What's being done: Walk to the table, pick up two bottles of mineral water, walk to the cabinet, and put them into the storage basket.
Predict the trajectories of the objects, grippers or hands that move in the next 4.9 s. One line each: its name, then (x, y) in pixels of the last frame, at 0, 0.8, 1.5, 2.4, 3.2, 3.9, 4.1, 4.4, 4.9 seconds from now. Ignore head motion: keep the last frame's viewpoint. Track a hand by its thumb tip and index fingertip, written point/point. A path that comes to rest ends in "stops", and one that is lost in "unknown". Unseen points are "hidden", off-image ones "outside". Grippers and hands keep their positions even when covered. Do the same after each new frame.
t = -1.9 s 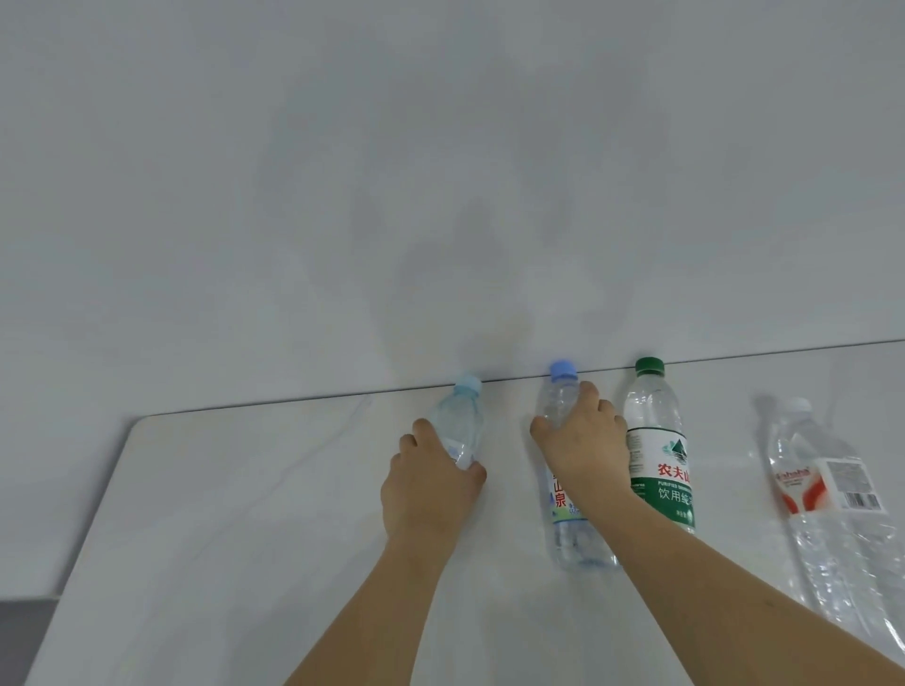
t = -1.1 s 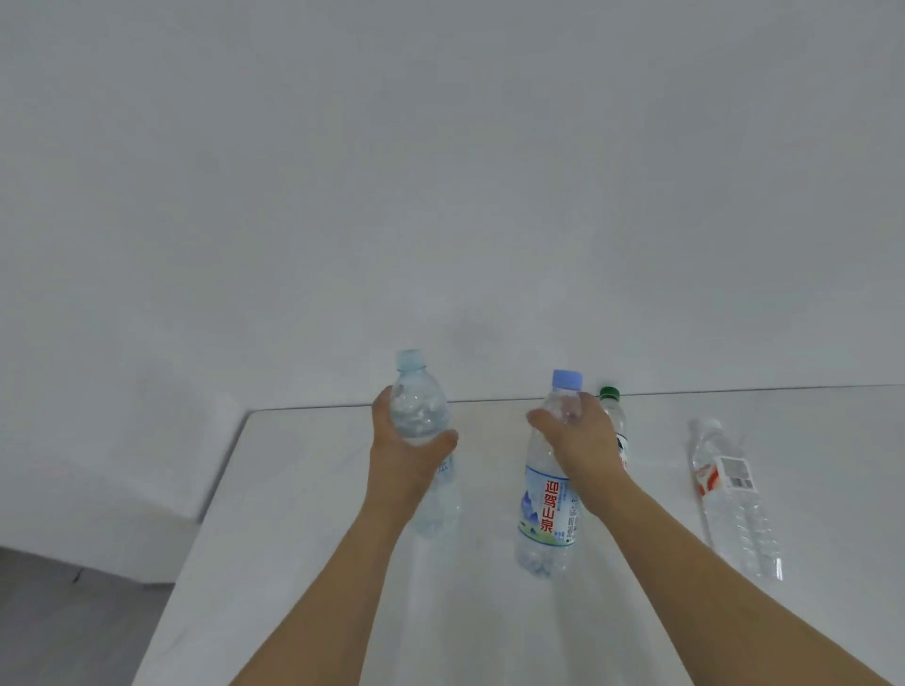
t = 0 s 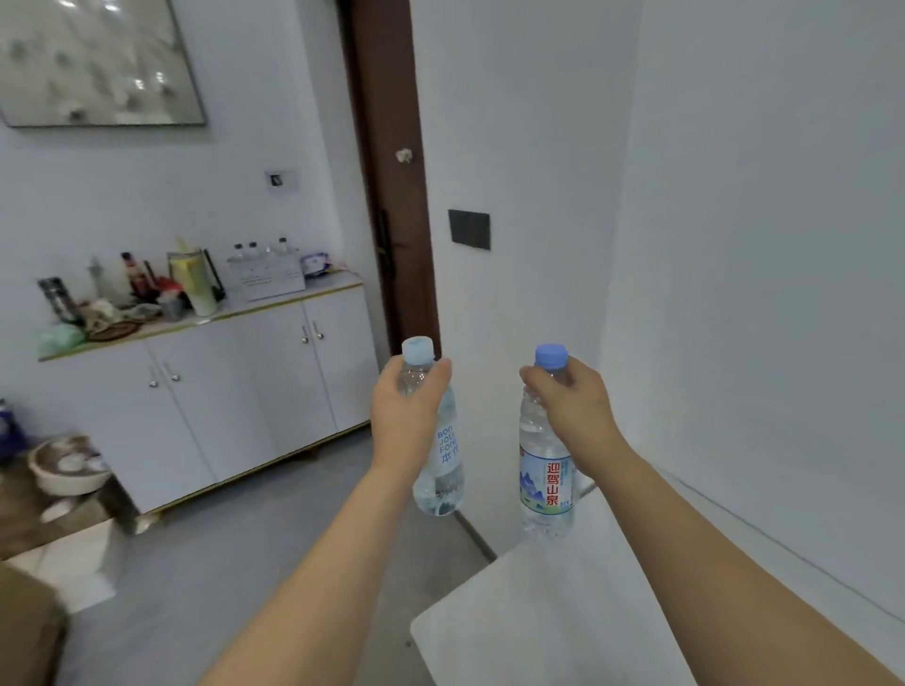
pale blue-capped water bottle: (431, 430) (10, 462) (133, 329) (155, 257) (215, 229) (218, 204) (219, 206) (228, 219) (237, 241)
blue-capped water bottle with colorful label: (547, 444) (205, 426) (232, 335) (223, 271) (258, 238) (255, 211) (247, 209) (250, 220) (253, 243)
left hand: (446, 361)/(438, 370) (90, 379)/(93, 389) (167, 289)/(170, 293) (176, 240)/(178, 243) (222, 221)/(225, 224) (214, 195)/(214, 199) (219, 197)/(218, 199) (230, 213)/(229, 219) (243, 240)/(240, 240)
right hand: (525, 372)/(532, 386) (208, 354)/(216, 361) (235, 293)/(239, 298) (228, 248)/(231, 253) (260, 221)/(261, 223) (263, 196)/(265, 197) (250, 195)/(253, 196) (248, 213)/(251, 213) (249, 239)/(254, 241)

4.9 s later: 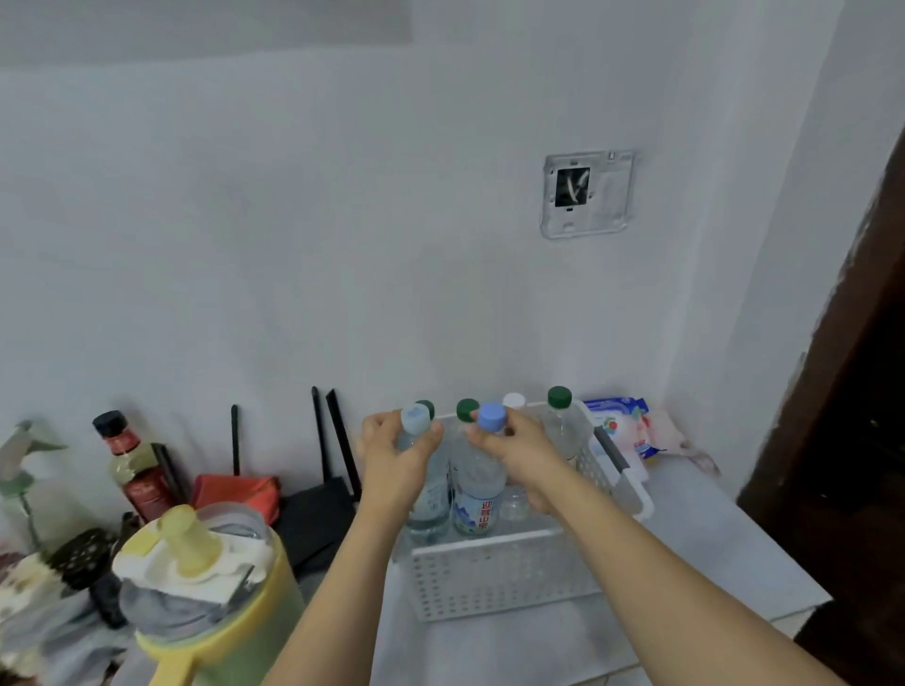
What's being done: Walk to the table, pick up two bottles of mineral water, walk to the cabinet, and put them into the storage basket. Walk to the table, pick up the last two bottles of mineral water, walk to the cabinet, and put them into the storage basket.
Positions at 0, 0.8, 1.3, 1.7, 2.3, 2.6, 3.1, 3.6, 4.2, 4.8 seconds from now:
pale blue-capped water bottle: (424, 481) (429, 509) (435, 512) (431, 524) (431, 524) hidden hidden hidden hidden hidden
blue-capped water bottle with colorful label: (481, 477) (476, 503) (479, 499) (480, 504) (480, 504) hidden hidden hidden hidden hidden
left hand: (437, 423)/(427, 414) (427, 471)/(431, 441) (423, 465)/(436, 447) (438, 402)/(430, 376) (806, 439)/(777, 384) outside unknown
right hand: (459, 425)/(470, 412) (452, 467)/(464, 453) (460, 439)/(465, 462) (547, 403)/(557, 379) outside unknown

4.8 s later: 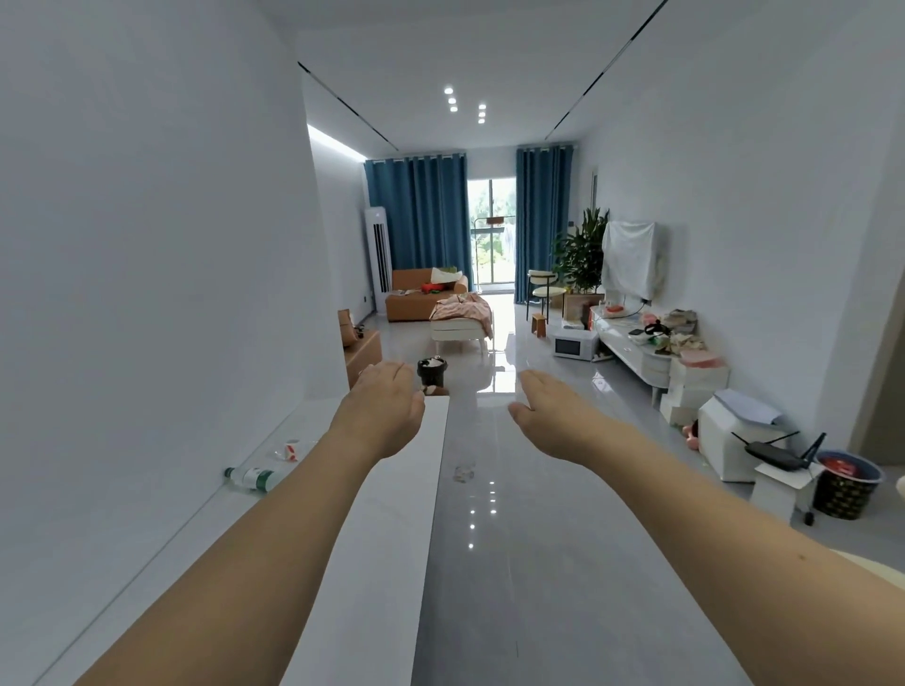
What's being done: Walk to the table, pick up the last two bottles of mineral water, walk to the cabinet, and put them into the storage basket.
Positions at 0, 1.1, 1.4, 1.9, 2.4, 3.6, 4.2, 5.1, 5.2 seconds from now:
green-capped water bottle with green label: (256, 480) (256, 480) (256, 480) (256, 480) (256, 480) (256, 480) (260, 482) (261, 434) (262, 417)
white-capped water bottle with red label: (291, 451) (291, 451) (291, 451) (291, 451) (291, 451) (291, 451) (293, 458) (293, 428) (292, 411)
left hand: (416, 388)/(410, 371) (490, 304)/(484, 297) (482, 296)/(477, 288) (448, 287)/(443, 287) (411, 288)/(404, 285) (252, 407)/(234, 418) (260, 470)/(236, 477) (267, 425)/(236, 423) (263, 408)/(238, 405)
right hand: (513, 401)/(521, 369) (534, 311)/(537, 302) (515, 305)/(517, 297) (481, 289)/(484, 285) (447, 287)/(449, 290) (292, 393)/(289, 396) (283, 451)/(288, 445) (281, 420)/(273, 414) (278, 401)/(272, 396)

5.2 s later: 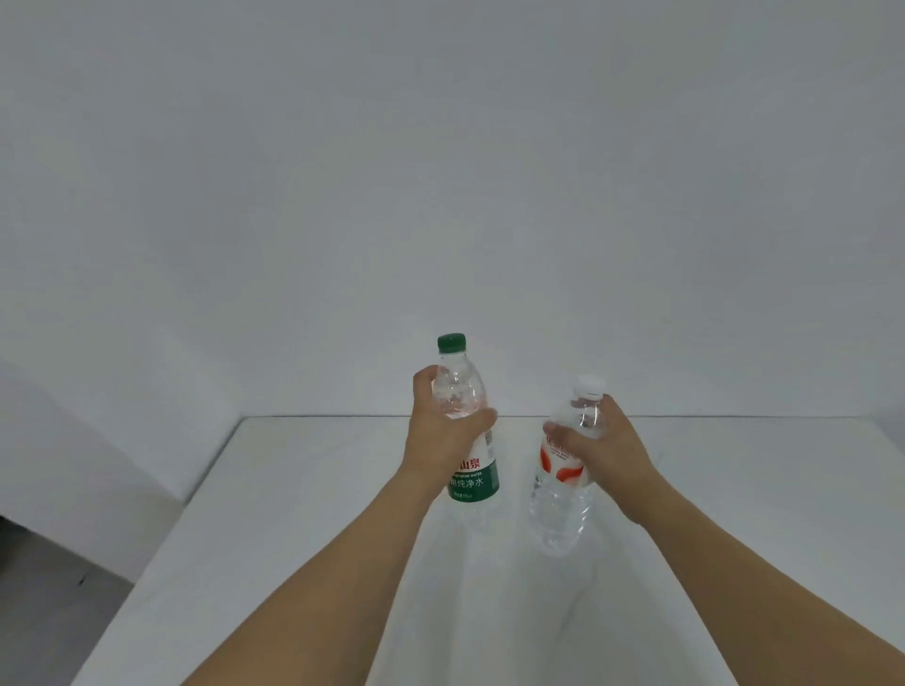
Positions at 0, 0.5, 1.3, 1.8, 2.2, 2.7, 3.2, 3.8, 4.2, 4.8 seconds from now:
green-capped water bottle with green label: (467, 429) (101, 488) hidden hidden hidden hidden hidden hidden outside outside
white-capped water bottle with red label: (568, 468) (387, 441) hidden hidden hidden hidden hidden outside outside outside
left hand: (492, 414)/(455, 373) (197, 350)/(178, 341) unknown
right hand: (547, 427)/(568, 403) (367, 327)/(376, 337) unknown

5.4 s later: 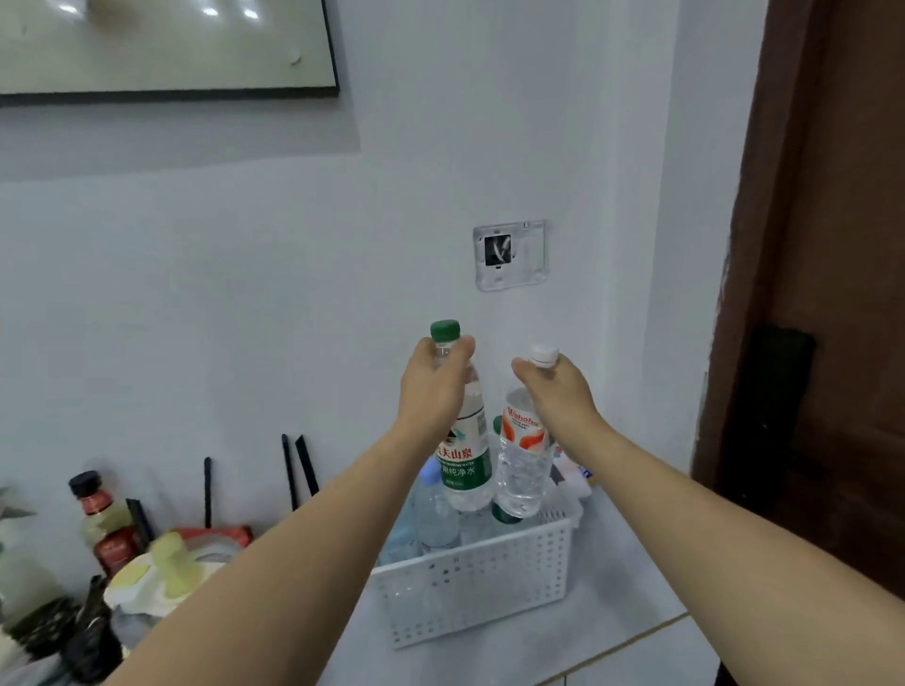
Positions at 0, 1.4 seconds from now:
green-capped water bottle with green label: (461, 421) (484, 495)
white-capped water bottle with red label: (527, 436) (520, 489)
left hand: (469, 341)/(464, 353) (492, 469)/(480, 455)
right hand: (514, 360)/(517, 366) (496, 459)/(502, 437)

